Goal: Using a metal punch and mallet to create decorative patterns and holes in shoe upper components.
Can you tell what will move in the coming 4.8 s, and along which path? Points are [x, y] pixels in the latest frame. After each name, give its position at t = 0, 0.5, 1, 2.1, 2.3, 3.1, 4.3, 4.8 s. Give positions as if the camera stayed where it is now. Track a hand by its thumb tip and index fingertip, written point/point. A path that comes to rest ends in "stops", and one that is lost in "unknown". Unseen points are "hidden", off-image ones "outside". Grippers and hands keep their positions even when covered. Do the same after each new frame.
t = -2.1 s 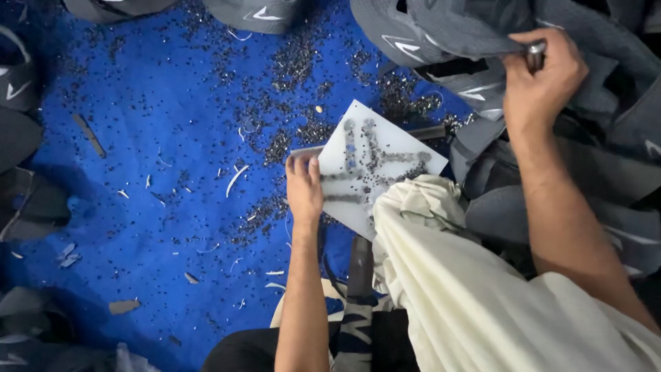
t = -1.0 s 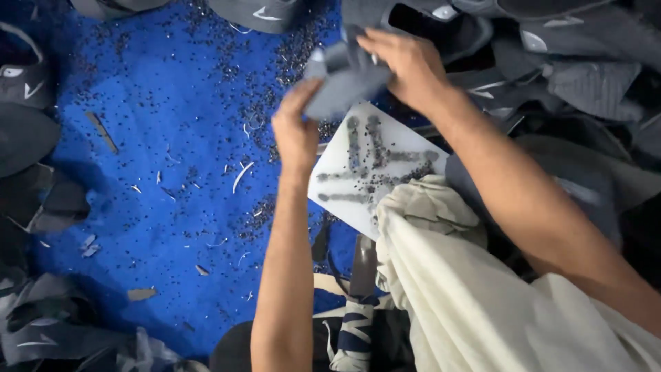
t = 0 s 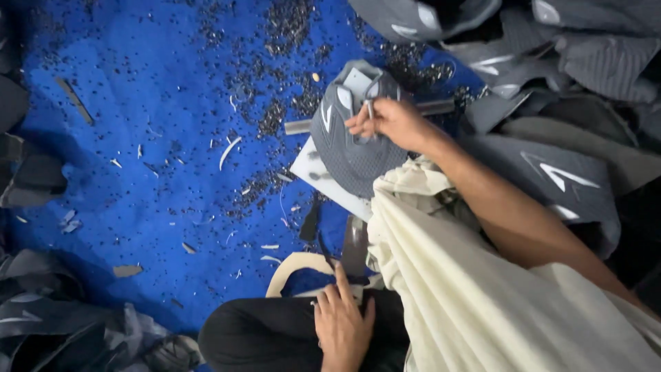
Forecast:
metal hole punch: [370, 112] [362, 130] [385, 95] [366, 127] [378, 76] [368, 74] [349, 113] hidden
flat metal bar mallet with cloth-wrapped handle: [353, 263] [298, 252] [334, 201] [346, 196] [326, 185] [252, 347] [304, 201] [324, 185]
left hand: [370, 306]/[335, 263] [340, 306]/[287, 260] [360, 244]/[339, 239] [369, 221]/[343, 207] [359, 220]/[338, 213] [345, 265]/[295, 249] [343, 232]/[326, 229] [351, 214]/[328, 213]
right hand: [363, 121]/[363, 121] [361, 130]/[348, 122] [374, 105]/[373, 112] [367, 118]/[355, 111] [369, 78]/[369, 86] [363, 73]/[361, 79] [339, 116]/[334, 122] [334, 133]/[324, 130]

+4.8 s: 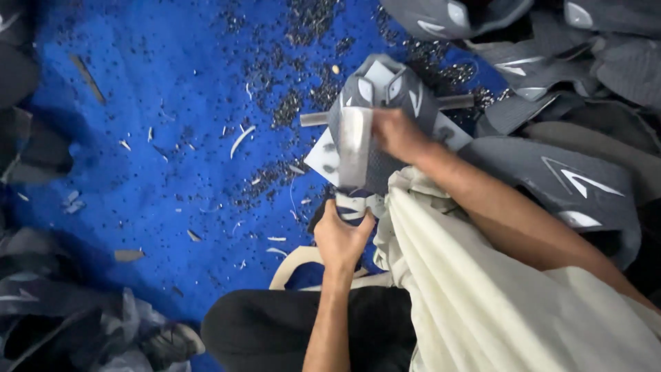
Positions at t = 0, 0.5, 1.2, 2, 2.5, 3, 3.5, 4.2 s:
metal hole punch: hidden hidden [380, 60] [455, 65] [452, 4] [428, 71] [403, 139] hidden
flat metal bar mallet with cloth-wrapped handle: [352, 174] [363, 164] [346, 171] [350, 298] [358, 277] stops
gray shoe upper with white logos: [380, 122] [380, 122] [380, 122] [380, 122] outside hidden hidden hidden
gray shoe upper with white logos: hidden hidden hidden hidden hidden hidden [358, 187] [377, 123]
left hand: [367, 208]/[344, 206] [368, 209]/[348, 194] [362, 208]/[340, 203] [340, 282]/[319, 274] [224, 85]/[194, 81] [316, 193]/[274, 179] [324, 166]/[317, 156] [354, 181]/[373, 157]
right hand: [354, 125]/[344, 122] [365, 107]/[358, 111] [370, 61]/[364, 67] [440, 74]/[431, 61] [429, 8]/outside unknown

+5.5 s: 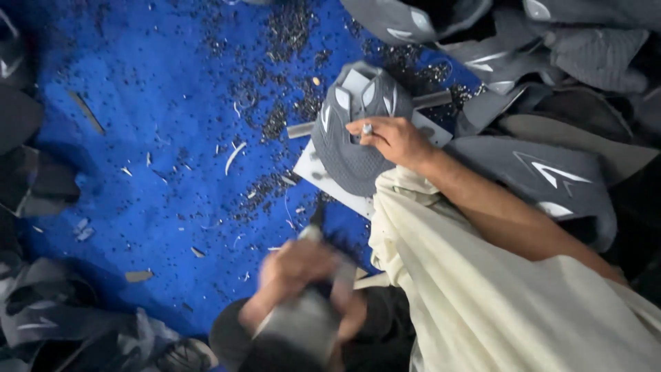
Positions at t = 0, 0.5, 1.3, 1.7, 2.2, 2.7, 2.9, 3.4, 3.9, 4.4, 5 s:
metal hole punch: [367, 130] [368, 105] [366, 97] [370, 81] [379, 54] [376, 68] [361, 82] [341, 126] [345, 110] [346, 92] [343, 95]
flat metal bar mallet with cloth-wrapped handle: [294, 331] [298, 226] [273, 319] [309, 185] [325, 174] [341, 169] [306, 197] [280, 306] [266, 316] [263, 317] [288, 282]
left hand: [354, 266]/[314, 251] [352, 256]/[318, 248] [343, 245]/[296, 238] [358, 222]/[331, 214] [359, 214]/[336, 211] [365, 209]/[341, 198] [347, 231]/[324, 229] [339, 243]/[317, 241] [331, 244]/[295, 248] [329, 236]/[292, 239] [343, 209]/[321, 209]
right hand: [362, 136]/[352, 125] [362, 103]/[359, 109] [361, 98]/[357, 101] [367, 74]/[363, 78] [373, 57]/[370, 64] [375, 67]/[368, 72] [355, 81]/[353, 81] [340, 127]/[335, 131] [338, 110]/[334, 111] [341, 94]/[338, 97] [339, 96]/[335, 95]

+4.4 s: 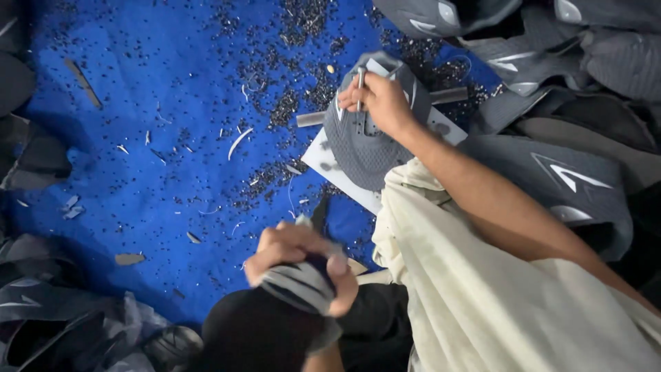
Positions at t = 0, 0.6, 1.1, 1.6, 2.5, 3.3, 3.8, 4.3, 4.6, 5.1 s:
metal hole punch: [360, 88] [358, 90] [362, 63] [439, 55] hidden [385, 187] [396, 164] [405, 143] [401, 153] [379, 114]
flat metal bar mallet with cloth-wrapped handle: [281, 315] [301, 279] [263, 329] [352, 288] [352, 285] [352, 285] [352, 285] [352, 285] [352, 285] [357, 262]
black shoe upper with green trim: hidden hidden hidden hidden hidden [394, 235] [348, 108] [372, 116] stops
left hand: [344, 235]/[305, 235] [353, 207]/[331, 206] [336, 263]/[300, 265] [352, 296]/[328, 293] [302, 210]/[309, 204] [424, 280]/[383, 207] [312, 111]/[307, 94] [341, 171]/[359, 148] [361, 200]/[374, 165] [368, 289]/[340, 251]
right hand: [356, 89]/[352, 93] [354, 92]/[350, 90] [354, 68]/[355, 72] [432, 65]/[424, 62] unknown

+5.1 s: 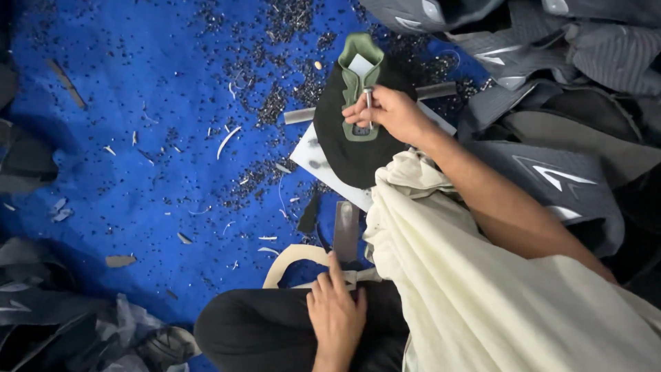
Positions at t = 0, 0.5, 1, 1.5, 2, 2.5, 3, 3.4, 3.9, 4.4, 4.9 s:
metal hole punch: [369, 107] [365, 117] [388, 77] [366, 117] [374, 80] [372, 66] [383, 42] [363, 64] [351, 90] [340, 128] [340, 99]
flat metal bar mallet with cloth-wrapped handle: [344, 258] [260, 240] [324, 199] [283, 298] [267, 324] [286, 244] [327, 172] [254, 323] [293, 202] [300, 247] [267, 311]
left hand: [360, 284]/[331, 247] [343, 302]/[279, 255] [358, 238]/[335, 231] [360, 257]/[328, 244] [343, 264]/[316, 251] [346, 243]/[308, 233] [361, 212]/[340, 204] [343, 260]/[319, 249] [335, 234]/[313, 228] [340, 242]/[317, 230] [325, 243]/[292, 241]
right hand: [360, 108]/[361, 109] [363, 123]/[353, 117] [378, 82]/[376, 91] [367, 117]/[352, 112] [366, 88]/[364, 91] [366, 66]/[363, 68] [376, 45]/[373, 52] [357, 67]/[354, 62] [346, 86]/[343, 89] [342, 127]/[326, 118] [338, 105]/[334, 108]

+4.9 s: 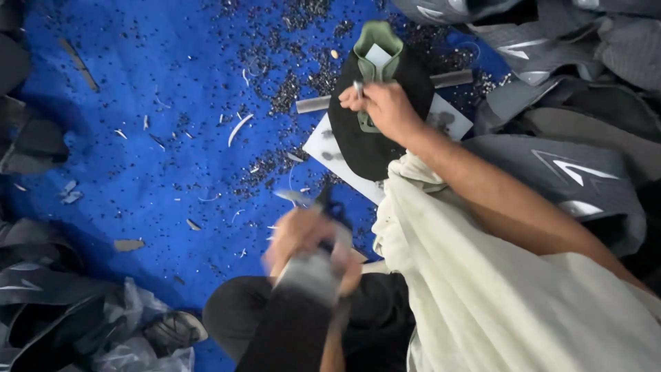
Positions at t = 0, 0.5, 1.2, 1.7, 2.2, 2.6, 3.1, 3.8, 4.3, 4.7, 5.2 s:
metal hole punch: [358, 92] [365, 77] [361, 65] [371, 39] [396, 42] [434, 65] outside outside [433, 40] [452, 70] [418, 72]
flat metal bar mallet with cloth-wrapped handle: [299, 300] [278, 323] [284, 303] [274, 183] [330, 184] [347, 277] stops
gray shoe upper with white logos: hidden hidden hidden hidden hidden hidden outside [354, 9] [377, 103] stops
left hand: [346, 235]/[313, 232] [352, 239]/[311, 236] [342, 224]/[308, 217] [343, 220]/[306, 218] [355, 226]/[334, 208] [337, 138]/[310, 127] [303, 135]/[284, 116] [316, 46]/[320, 15] [364, 184]/[377, 153] [335, 123]/[303, 104] [336, 142]/[307, 119]
right hand: [357, 98]/[352, 101] [361, 77]/[358, 83] [361, 69]/[355, 72] [364, 39]/[363, 44] [394, 37]/[387, 40] [426, 66]/[421, 56] outside [391, 18]/outside [420, 152]/[403, 123] [459, 79]/[448, 68] [409, 82]/[403, 76]

